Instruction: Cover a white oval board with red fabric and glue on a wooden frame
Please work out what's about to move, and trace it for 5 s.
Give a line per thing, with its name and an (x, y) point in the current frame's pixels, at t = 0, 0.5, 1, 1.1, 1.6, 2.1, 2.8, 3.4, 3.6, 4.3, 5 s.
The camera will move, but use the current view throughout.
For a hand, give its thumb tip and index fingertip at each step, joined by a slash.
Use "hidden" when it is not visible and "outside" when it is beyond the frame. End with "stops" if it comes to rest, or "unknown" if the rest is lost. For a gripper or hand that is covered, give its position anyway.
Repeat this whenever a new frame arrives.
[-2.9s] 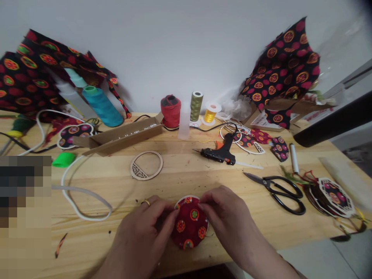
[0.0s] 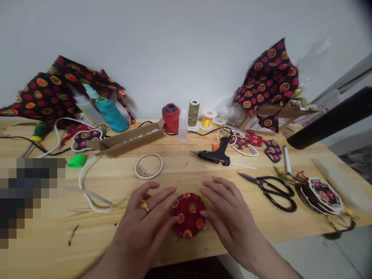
left hand: (171, 213)/(179, 194) (177, 221)/(184, 198) (177, 221)/(184, 201) (176, 219)/(182, 204) (179, 214)/(187, 196) (179, 213)/(186, 195) (160, 231)/(184, 216) (148, 242)/(182, 229) (152, 234)/(182, 222) (170, 208)/(186, 193) (161, 215)/(188, 199)
right hand: (208, 208)/(201, 191) (209, 250)/(194, 216) (211, 249)/(198, 208) (211, 241)/(201, 199) (197, 251)/(193, 195) (200, 243)/(199, 191) outside/(202, 217) outside/(196, 233) outside/(199, 223) (196, 237)/(193, 194) (201, 250)/(195, 201)

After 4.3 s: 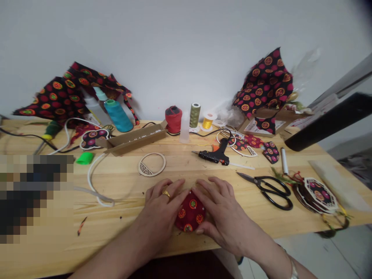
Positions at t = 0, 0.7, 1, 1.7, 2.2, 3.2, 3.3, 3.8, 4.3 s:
red patterned fabric on white oval board: (189, 211) (189, 211) (189, 211) (189, 211) (189, 195) (187, 182) (187, 181) (186, 181) (186, 172)
left hand: (172, 203)/(188, 190) (164, 210)/(189, 196) (158, 218)/(181, 208) (162, 224)/(175, 202) (175, 202)/(178, 179) (168, 157)/(173, 145) (169, 157)/(173, 146) (176, 158)/(175, 150) (184, 162)/(186, 163)
right hand: (196, 229)/(194, 190) (201, 242)/(196, 197) (210, 266)/(200, 210) (212, 243)/(211, 200) (199, 208)/(199, 178) (185, 202)/(185, 155) (185, 199)/(185, 155) (186, 192)/(185, 153) (196, 160)/(197, 145)

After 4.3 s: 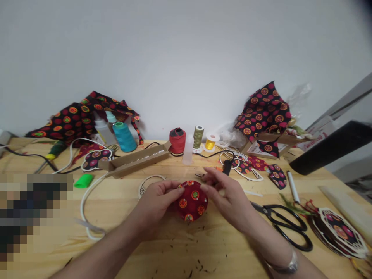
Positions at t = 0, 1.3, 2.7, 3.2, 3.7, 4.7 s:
red patterned fabric on white oval board: (191, 201) (193, 219) (196, 197) (190, 190) (192, 186) (209, 165)
left hand: (189, 189)/(191, 190) (194, 196)/(193, 206) (192, 192)/(192, 201) (188, 184)/(190, 190) (195, 196)/(193, 193) outside
right hand: (202, 188)/(202, 169) (196, 198)/(197, 207) (205, 176)/(209, 192) (197, 186)/(203, 196) (200, 182)/(207, 192) (218, 164)/(221, 179)

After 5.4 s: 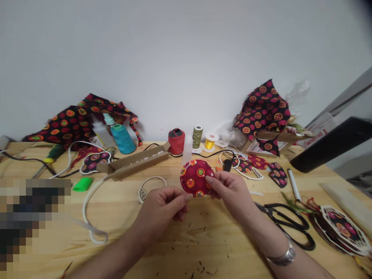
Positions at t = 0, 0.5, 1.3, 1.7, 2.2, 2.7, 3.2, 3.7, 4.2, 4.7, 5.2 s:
red patterned fabric on white oval board: (197, 178) (199, 176) (193, 184) (201, 173) (194, 187) (191, 203) (197, 217) (191, 204) (189, 198) (192, 192) (190, 189)
left hand: (192, 195)/(188, 206) (177, 182)/(176, 195) (176, 187)/(180, 187) (173, 189)/(177, 196) (184, 182)/(189, 178) (191, 193)/(194, 190) (197, 203)/(197, 209) (188, 188)/(192, 194) (185, 183)/(189, 187) (188, 189)/(193, 187) (186, 187)/(189, 190)
right hand: (205, 176)/(211, 189) (207, 175)/(211, 186) (202, 182)/(206, 191) (210, 171)/(214, 184) (202, 183)/(208, 193) (199, 192)/(203, 203) (194, 194)/(196, 203) (203, 178)/(203, 198) (196, 187)/(202, 196) (200, 181)/(205, 193) (196, 187)/(204, 198)

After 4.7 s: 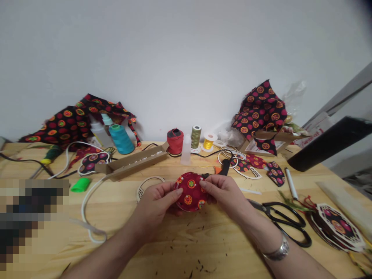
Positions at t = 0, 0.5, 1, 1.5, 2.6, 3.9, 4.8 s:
red patterned fabric on white oval board: (191, 191) (189, 188) (188, 185) (186, 184) (189, 190) (196, 219) (197, 214)
left hand: (187, 188)/(191, 187) (185, 187)/(187, 190) (192, 195)/(190, 192) (188, 193)/(187, 192) (192, 198)/(189, 197) (193, 198)/(188, 213) (192, 193)/(191, 210)
right hand: (199, 180)/(204, 192) (195, 186)/(202, 198) (197, 182)/(202, 198) (192, 194)/(201, 203) (198, 183)/(204, 195) (194, 192)/(198, 201) (195, 189)/(199, 197)

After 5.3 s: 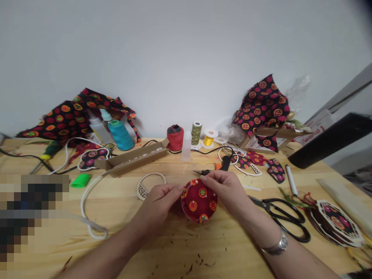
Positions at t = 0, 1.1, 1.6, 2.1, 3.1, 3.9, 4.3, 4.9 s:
red patterned fabric on white oval board: (199, 201) (201, 195) (197, 205) (195, 201) (190, 191) (188, 194) (186, 206) (187, 214)
left hand: (189, 186)/(193, 201) (190, 188)/(197, 193) (195, 196)/(195, 199) (191, 193)/(194, 193) (185, 183)/(189, 180) (181, 181)/(185, 180) (189, 191)/(191, 190) (194, 199)/(195, 202)
right hand: (200, 177)/(203, 186) (202, 174)/(205, 184) (203, 171)/(200, 191) (204, 170)/(204, 192) (197, 179)/(200, 188) (195, 185)/(201, 196) (192, 193)/(197, 205) (192, 193)/(195, 201)

